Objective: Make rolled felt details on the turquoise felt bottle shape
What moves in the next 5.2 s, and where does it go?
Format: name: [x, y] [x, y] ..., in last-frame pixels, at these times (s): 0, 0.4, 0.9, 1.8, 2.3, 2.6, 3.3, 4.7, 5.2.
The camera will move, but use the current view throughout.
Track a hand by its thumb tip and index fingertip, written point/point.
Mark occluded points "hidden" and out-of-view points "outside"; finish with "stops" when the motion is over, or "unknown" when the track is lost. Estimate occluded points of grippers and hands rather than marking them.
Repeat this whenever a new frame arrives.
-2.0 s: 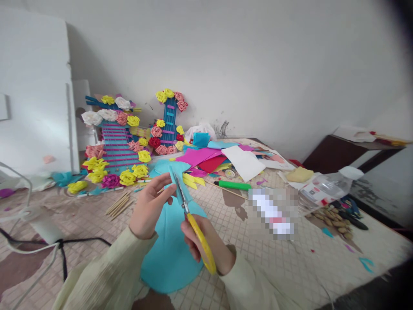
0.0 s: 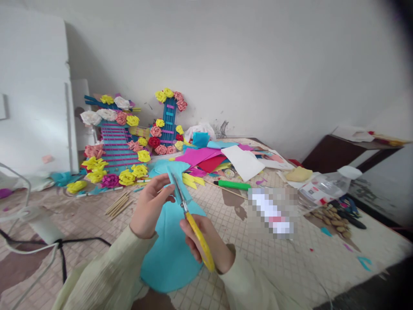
small turquoise felt strip rolled around a stick: [171, 178] [172, 178] [174, 179] [174, 178] [174, 178] [175, 179] [173, 180] [169, 194] [169, 194]
turquoise felt sheet: [184, 189] [186, 189] [188, 191] [187, 192] [187, 192] [188, 192] [187, 194] [181, 199] [181, 199]
left hand: [176, 184]/[174, 177] [177, 184]/[173, 177] [180, 186]/[176, 178] [180, 187]/[175, 177] [179, 186]/[174, 177] [180, 189]/[176, 178] [179, 186]/[176, 178] [173, 183]/[173, 194] [173, 183]/[174, 192]

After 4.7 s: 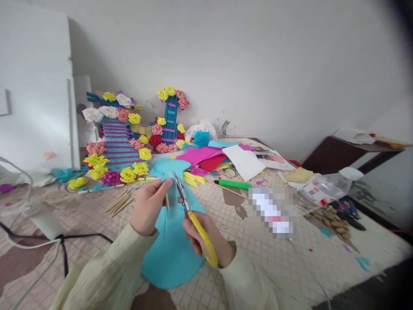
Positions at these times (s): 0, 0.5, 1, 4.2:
small turquoise felt strip rolled around a stick: [171, 191] [171, 191] [171, 191] [159, 226]
turquoise felt sheet: [188, 194] [188, 194] [188, 194] [205, 186]
left hand: [175, 181]/[175, 192] [175, 181]/[175, 190] [175, 180]/[180, 185] [165, 222]/[164, 210]

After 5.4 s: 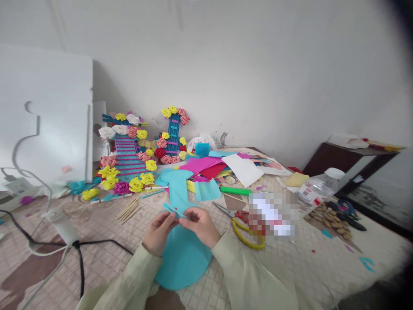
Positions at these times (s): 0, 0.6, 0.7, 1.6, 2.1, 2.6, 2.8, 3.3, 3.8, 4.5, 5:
small turquoise felt strip rolled around a stick: [174, 211] [175, 213] [175, 213] [176, 213] [176, 214] [173, 217] [172, 217] [173, 214] [174, 212] [161, 284] [117, 289]
left hand: [177, 216]/[175, 214] [175, 215]/[173, 217] [175, 215]/[173, 218] [176, 216]/[173, 218] [176, 216]/[173, 219] [174, 217]/[170, 220] [174, 217]/[171, 222] [177, 218]/[173, 217] [178, 219]/[174, 214] [157, 277]/[161, 267] unknown
right hand: [179, 221]/[183, 219] [180, 220]/[181, 216] [180, 219]/[181, 216] [181, 218]/[181, 215] [182, 217]/[180, 222] [184, 217]/[181, 228] [183, 219]/[179, 221] [182, 220]/[182, 217] [181, 221]/[181, 220] [163, 221]/[162, 227] [39, 253]/[59, 233]

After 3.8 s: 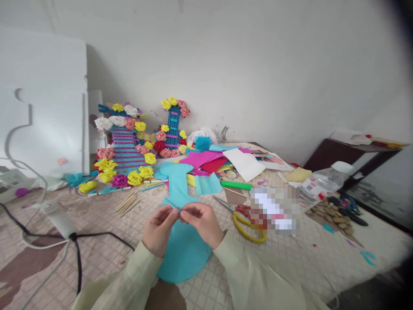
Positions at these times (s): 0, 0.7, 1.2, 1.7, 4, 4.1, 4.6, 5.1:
small turquoise felt strip rolled around a stick: [173, 205] [159, 278] [112, 284] [52, 291] [164, 224] stops
white hot glue gun: [59, 219] [59, 219] [55, 216] [127, 173] [210, 230] stops
left hand: [178, 212]/[174, 207] [155, 271]/[160, 261] unknown
right hand: [180, 214]/[180, 213] [162, 214]/[161, 220] [34, 245]/[54, 225] [110, 197]/[121, 209] [203, 237]/[202, 230] [205, 237]/[204, 230] [204, 235]/[207, 231] [204, 233]/[210, 232]

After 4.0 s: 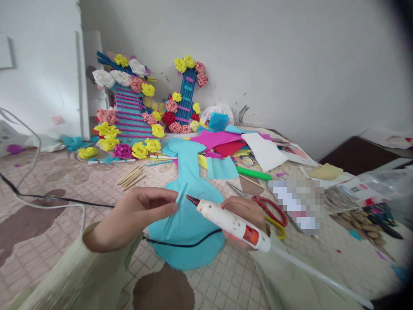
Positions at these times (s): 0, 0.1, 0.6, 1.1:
right hand: [222, 229]/[220, 221] [224, 230]/[223, 222] [222, 227]/[227, 223] [223, 225]/[231, 225]

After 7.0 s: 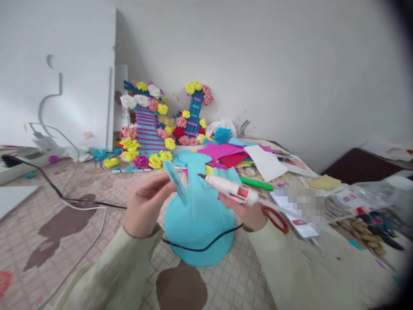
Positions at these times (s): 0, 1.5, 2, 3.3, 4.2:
small turquoise felt strip rolled around a stick: [176, 183] [172, 190] [196, 199] [208, 211] [210, 214]
white hot glue gun: [230, 189] [110, 183] stops
left hand: [177, 186]/[177, 179] [167, 186]/[169, 180] [195, 197]/[191, 194] [205, 208]/[201, 205] [210, 217]/[206, 209]
right hand: [222, 195]/[223, 201] [176, 177]/[176, 185] [204, 228]/[200, 201] [210, 224]/[207, 207] [215, 221]/[213, 212]

